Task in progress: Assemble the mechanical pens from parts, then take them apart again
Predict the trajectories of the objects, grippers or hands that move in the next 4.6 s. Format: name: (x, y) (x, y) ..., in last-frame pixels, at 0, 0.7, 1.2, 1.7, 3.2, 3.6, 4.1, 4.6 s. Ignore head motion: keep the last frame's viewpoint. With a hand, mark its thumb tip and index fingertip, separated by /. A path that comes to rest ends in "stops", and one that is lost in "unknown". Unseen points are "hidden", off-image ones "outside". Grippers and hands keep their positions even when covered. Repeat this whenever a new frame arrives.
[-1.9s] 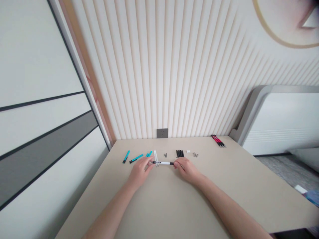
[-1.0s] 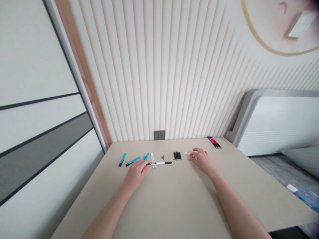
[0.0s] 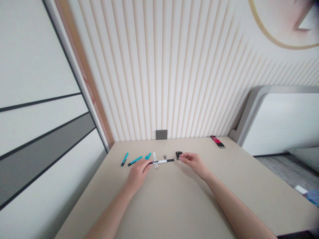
right hand: (180, 159)/(179, 158) (177, 163)/(175, 162) (177, 162)/(177, 166) (177, 159)/(179, 172) (176, 162)/(176, 168) (178, 160)/(175, 161) (178, 161)/(183, 175) (177, 163)/(176, 167)

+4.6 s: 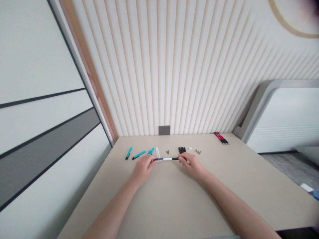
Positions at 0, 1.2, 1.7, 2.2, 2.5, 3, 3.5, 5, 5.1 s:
white pen with black grip: (167, 159) (163, 157) (164, 165) (164, 167) (164, 167) (162, 158) (204, 132) (218, 137) (218, 138)
left hand: (157, 161)/(158, 160) (161, 159)/(160, 152) (168, 169)/(162, 149) (168, 170)/(165, 154) (167, 169)/(165, 154) (165, 163)/(157, 147) (163, 167)/(167, 161) (162, 167)/(166, 167) (162, 167)/(166, 166)
right hand: (180, 158)/(179, 162) (171, 169)/(174, 174) (167, 176)/(169, 181) (166, 181)/(169, 186) (166, 182)/(169, 186) (169, 174)/(169, 177) (206, 141)/(206, 143) (222, 143)/(222, 143) (223, 144)/(222, 144)

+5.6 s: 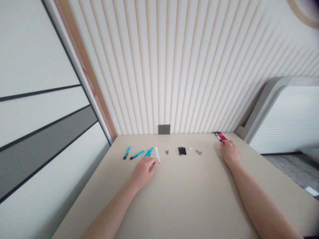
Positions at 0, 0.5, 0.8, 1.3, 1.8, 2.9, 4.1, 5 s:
teal pen barrel with black clip: (151, 152) (149, 154) (149, 154) (149, 156) (151, 158) (152, 156) (161, 163) (162, 161)
small white plastic pen insert: (190, 149) hidden hidden hidden hidden hidden (190, 149) (171, 160)
left hand: (156, 163)/(159, 163) (146, 161)/(149, 156) (146, 162)/(148, 159) (148, 163)/(150, 161) (149, 163)/(149, 166) (148, 161)/(149, 159) (156, 166)/(159, 164) (157, 163)/(159, 162)
right hand: (223, 143)/(222, 142) (177, 157)/(174, 158) (179, 157)/(177, 157) (181, 157)/(180, 157) (178, 158)/(178, 159) (177, 158)/(176, 160) (192, 150)/(189, 148) (174, 162)/(171, 163)

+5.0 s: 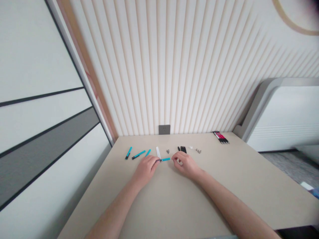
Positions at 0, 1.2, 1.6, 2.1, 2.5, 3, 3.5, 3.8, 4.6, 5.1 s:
teal pen barrel with black clip: (163, 160) (160, 157) (160, 158) (161, 158) (161, 158) (162, 157) (163, 158) (163, 158) (159, 155) (157, 155)
small white plastic pen insert: (172, 159) (165, 175) (160, 173) (165, 167) (168, 162) (173, 156) (171, 156) hidden hidden hidden
left hand: (159, 162)/(161, 161) (155, 159)/(157, 160) (155, 160)/(159, 158) (155, 161)/(159, 159) (156, 160)/(159, 159) (156, 160)/(159, 160) (158, 161)/(160, 160) (158, 162)/(160, 161) (154, 159)/(156, 159) (152, 158)/(154, 157)
right hand: (175, 161)/(172, 162) (171, 164)/(169, 163) (163, 180)/(160, 180) (162, 176)/(158, 173) (164, 175)/(165, 176) (175, 154)/(172, 154) (172, 155)/(170, 155) (170, 158)/(168, 155) (181, 154)/(179, 155) (172, 160)/(169, 159)

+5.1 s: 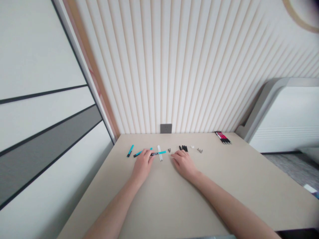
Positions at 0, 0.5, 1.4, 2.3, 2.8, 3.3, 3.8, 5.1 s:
white ink refill: (161, 154) (164, 155) (171, 156) (172, 155) (171, 157) (170, 157) (168, 150) (170, 156)
left hand: (154, 156)/(155, 155) (154, 156)/(156, 155) (154, 157)/(156, 155) (156, 158)/(158, 157) (158, 160)/(160, 160) (157, 158)/(159, 158) (155, 157)/(157, 156) (158, 158)/(160, 159)
right hand: (174, 159)/(170, 157) (168, 164)/(165, 164) (178, 156)/(178, 159) (177, 154)/(176, 157) (176, 156)/(174, 158) (174, 158)/(173, 160) (180, 155)/(180, 156) (176, 155)/(175, 157)

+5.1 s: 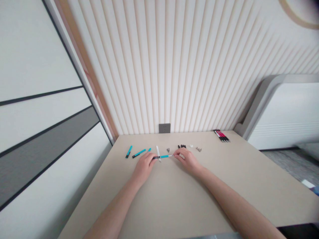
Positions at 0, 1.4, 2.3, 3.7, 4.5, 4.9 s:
black pen grip section: (185, 146) (186, 148) (176, 151) (173, 153) (174, 155) (173, 158)
right hand: (175, 155)/(174, 157) (189, 151)/(186, 148) (180, 152)/(175, 151) (175, 157)/(173, 152) (174, 158)/(172, 155) (175, 158)/(179, 166)

